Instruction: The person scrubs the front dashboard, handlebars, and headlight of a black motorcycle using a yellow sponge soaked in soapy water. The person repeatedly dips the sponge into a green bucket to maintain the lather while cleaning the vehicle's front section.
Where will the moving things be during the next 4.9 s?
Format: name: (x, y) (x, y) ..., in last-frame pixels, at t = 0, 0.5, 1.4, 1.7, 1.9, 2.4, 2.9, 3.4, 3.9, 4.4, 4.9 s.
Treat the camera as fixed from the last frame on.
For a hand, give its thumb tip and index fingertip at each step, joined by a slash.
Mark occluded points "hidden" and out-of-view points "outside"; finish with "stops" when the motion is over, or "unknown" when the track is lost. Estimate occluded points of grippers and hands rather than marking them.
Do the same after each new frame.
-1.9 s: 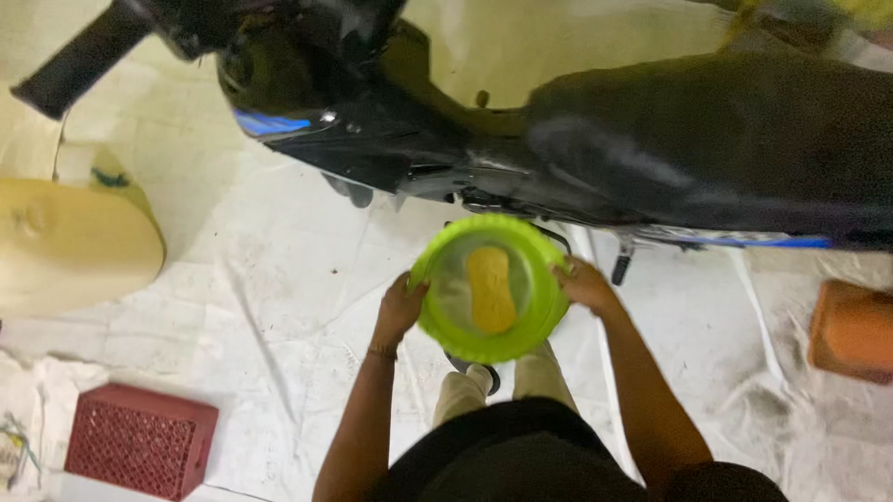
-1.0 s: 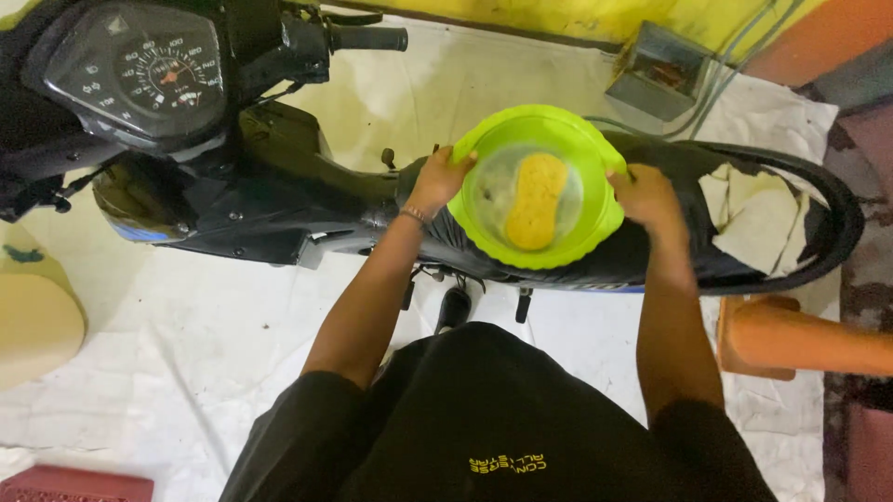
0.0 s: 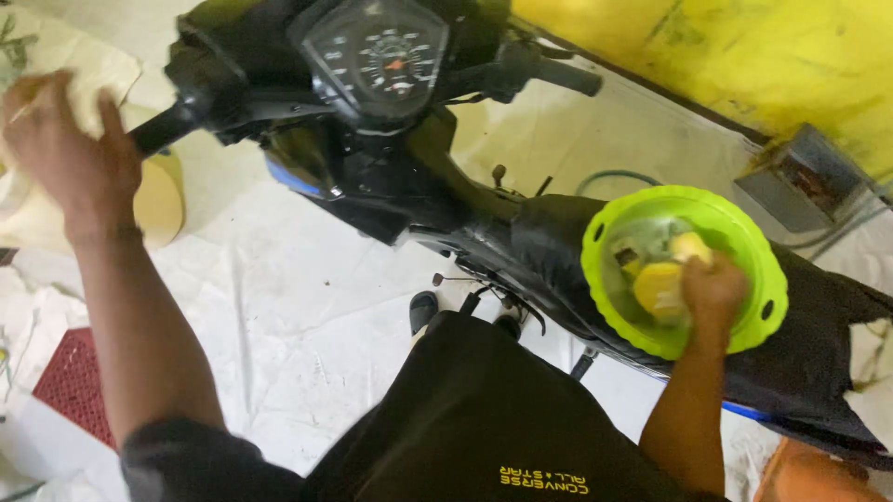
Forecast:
yellow sponge: (670, 279) (720, 274) (686, 283) (701, 295) (720, 299) (599, 135) (674, 171) (728, 285) (717, 265) (579, 148) (443, 135)
black motorcycle handlebar with dashboard: (370, 59) (376, 83) (337, 104) (338, 112) (342, 128) (362, 101) (362, 101) (362, 101) (362, 101) (402, 108) (394, 85)
left hand: (103, 96)/(75, 78) (224, 193)/(209, 216) (299, 285)/(279, 296) (303, 297)/(294, 302) (307, 314)/(285, 299) (288, 318)/(245, 291) (269, 293)/(226, 246) (438, 298)/(418, 249) (420, 287)/(387, 252) (322, 189)/(289, 159) (322, 168)/(294, 141)
right hand: (698, 259)/(704, 259) (781, 275)/(718, 250) (695, 267)/(716, 252) (725, 270)/(729, 269) (744, 273)/(759, 282) (547, 145)/(572, 116) (644, 163)/(656, 152) (734, 273)/(766, 276) (737, 261)/(761, 259) (566, 152)/(588, 96) (392, 154)/(388, 116)

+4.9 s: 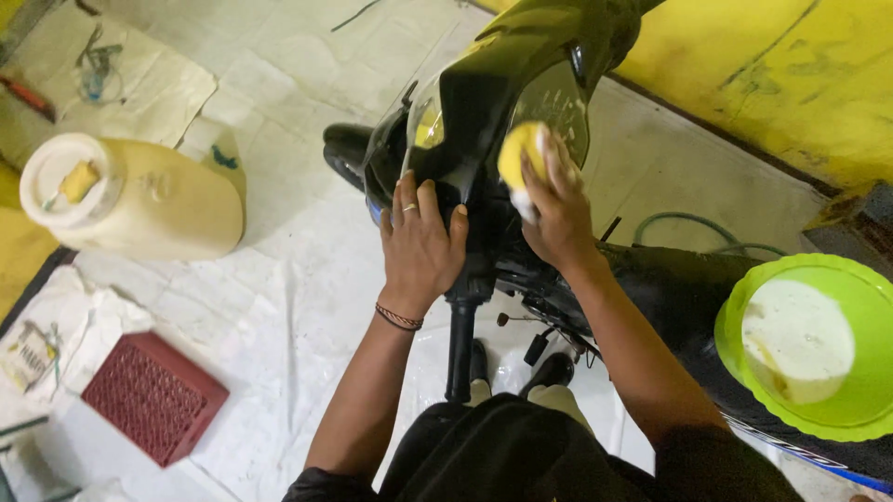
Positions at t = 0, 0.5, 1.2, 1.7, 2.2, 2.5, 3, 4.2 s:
yellow sponge: (526, 160) (552, 146) (510, 162) (520, 143) (541, 161) (537, 146) (566, 215) (521, 247)
black motorcycle handlebar with dashboard: (519, 119) (503, 142) (525, 137) (515, 130) (502, 152) (497, 157) (509, 159) (523, 164)
left hand: (463, 207)/(430, 179) (455, 187)/(423, 167) (468, 171)/(455, 139) (485, 167)/(458, 133) (478, 171)/(459, 129) (479, 173)/(463, 128) (476, 170)/(461, 129) (468, 184)/(472, 151)
right hand: (517, 188)/(518, 151) (551, 138)/(550, 126) (507, 177)/(498, 159) (526, 152)/(517, 137) (540, 191)/(531, 148) (538, 175)/(536, 127) (564, 210)/(564, 184) (523, 259)/(506, 242)

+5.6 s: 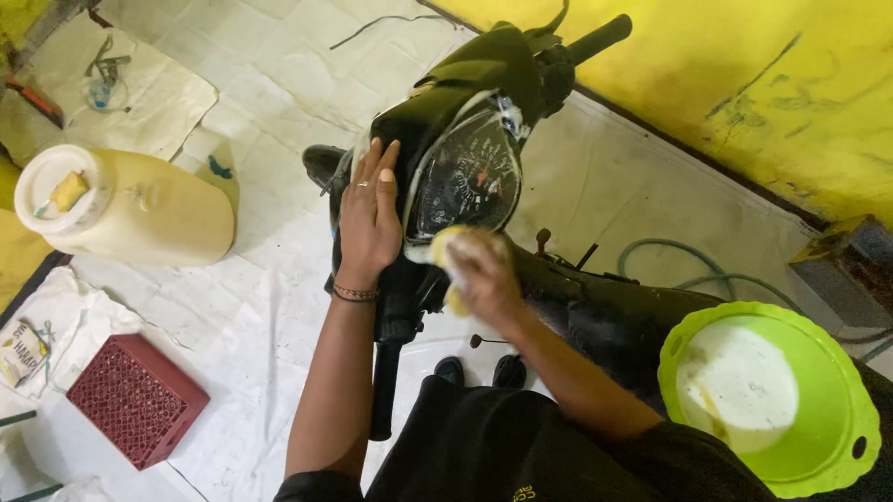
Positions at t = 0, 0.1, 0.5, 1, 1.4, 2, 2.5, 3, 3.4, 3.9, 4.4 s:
yellow sponge: (455, 261) (472, 253) (481, 243) (506, 200) (504, 212) (428, 267) (421, 265) (434, 265) (438, 218) (452, 188) (457, 224)
black motorcycle handlebar with dashboard: (460, 167) (463, 160) (459, 161) (460, 160) (463, 160) (453, 167) (439, 176) stops
left hand: (386, 170)/(396, 136) (405, 172)/(397, 135) (431, 186)/(405, 135) (429, 179)/(407, 135) (426, 177)/(411, 136) (368, 228)/(372, 186) (333, 260)/(361, 217) (338, 263)/(367, 221) (343, 267)/(365, 222) (337, 271)/(367, 226) (363, 258)/(365, 219)
right hand: (449, 267)/(443, 249) (472, 256)/(467, 239) (484, 238)/(495, 217) (516, 188)/(521, 164) (516, 206)/(518, 169) (429, 265)/(421, 251) (442, 260)/(489, 249) (442, 308)/(427, 257) (433, 231)/(428, 213) (446, 196)/(449, 192) (443, 224)/(445, 223)

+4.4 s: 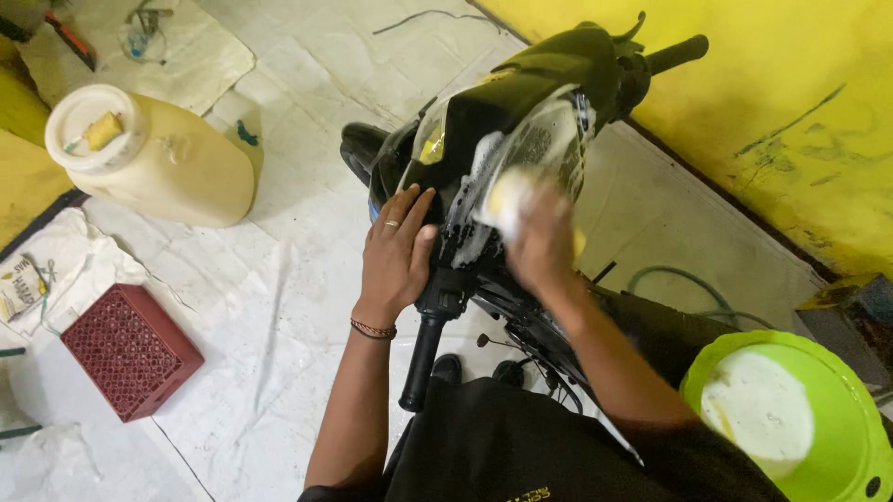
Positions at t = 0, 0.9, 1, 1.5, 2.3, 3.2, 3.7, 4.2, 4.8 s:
yellow sponge: (519, 204) (554, 206) (550, 141) (526, 166) (498, 201) (476, 239) (479, 201) (483, 236) (488, 285)
black motorcycle handlebar with dashboard: (513, 146) (518, 145) (513, 147) (523, 138) (537, 129) (502, 124) (496, 103) (489, 78) (494, 99)
left hand: (432, 226)/(434, 188) (475, 178)/(455, 131) (473, 177)/(455, 130) (468, 170)/(460, 129) (410, 174)/(441, 147) (385, 194)/(426, 156) (366, 197)/(416, 155) (354, 237)/(402, 165) (347, 243)/(393, 171)
right hand: (504, 202)/(506, 201) (546, 202)/(553, 193) (545, 146)/(547, 137) (506, 168)/(509, 146) (486, 186)/(483, 180) (467, 245)/(467, 242) (473, 199)/(466, 198) (444, 228)/(435, 226) (432, 280)/(432, 282)

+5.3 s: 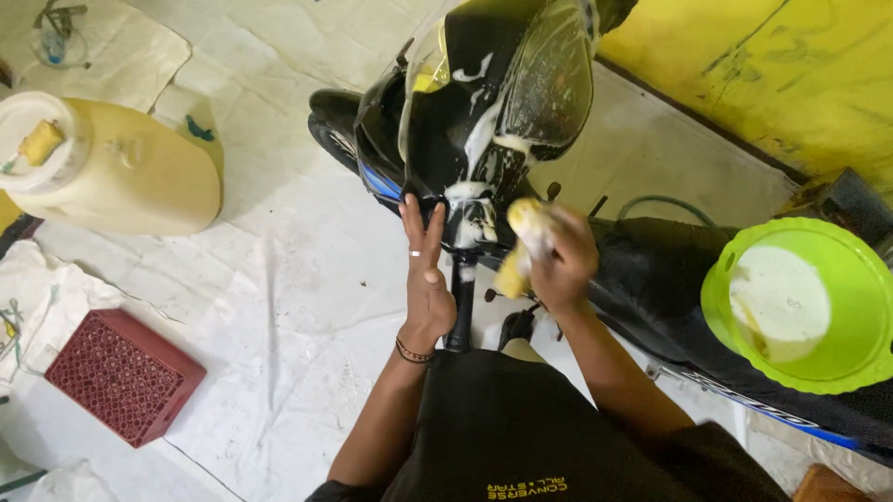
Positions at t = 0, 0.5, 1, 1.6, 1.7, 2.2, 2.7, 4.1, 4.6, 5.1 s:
yellow sponge: (523, 245) (499, 263) (497, 274) (487, 281) (488, 272) (511, 308) (513, 292) (485, 289) (492, 274) (481, 135)
black motorcycle handlebar with dashboard: (519, 86) (524, 101) (530, 101) (527, 96) (530, 90) (544, 62) (499, 55) (496, 56) (494, 36) (488, 20)
left hand: (430, 272)/(441, 201) (453, 281)/(441, 215) (407, 318)/(442, 260) (430, 337)/(438, 269) (460, 328)/(442, 260) (503, 282)/(469, 237) (377, 242)/(467, 238) (372, 224)/(455, 235) (370, 222)/(455, 225) (389, 181)/(395, 122)
right hand: (533, 229)/(535, 217) (508, 247)/(507, 236) (475, 278)/(472, 277) (496, 269)/(489, 265) (489, 268)/(489, 246) (510, 287)/(501, 284) (438, 283)/(430, 276) (461, 312)/(462, 299) (482, 300)/(476, 280) (469, 141)/(466, 126)

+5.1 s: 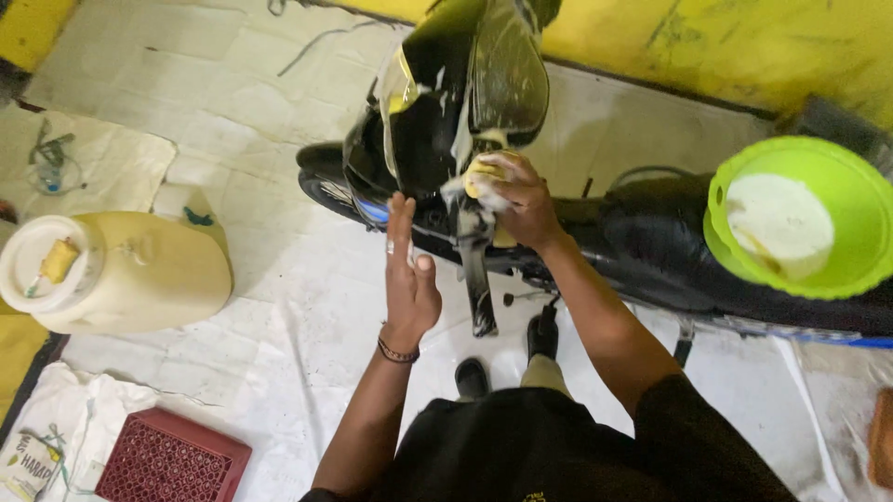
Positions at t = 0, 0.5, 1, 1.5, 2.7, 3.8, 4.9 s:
yellow sponge: (486, 181) (489, 199) (505, 186) (512, 98) (546, 170) (518, 107) (533, 85)
black motorcycle handlebar with dashboard: (477, 91) (494, 93) (509, 86) (517, 92) (516, 114) (505, 151) (512, 153)
left hand: (427, 257)/(412, 199) (444, 157)/(424, 123) (440, 160)/(426, 127) (487, 104)/(449, 86) (516, 135)/(470, 74) (513, 130)/(488, 76) (521, 124)/(489, 79)
right hand: (476, 190)/(471, 178) (488, 220)/(483, 194) (488, 203)/(481, 203) (500, 106)/(491, 102) (544, 157)/(541, 146) (512, 121)/(511, 94) (534, 80)/(530, 41)

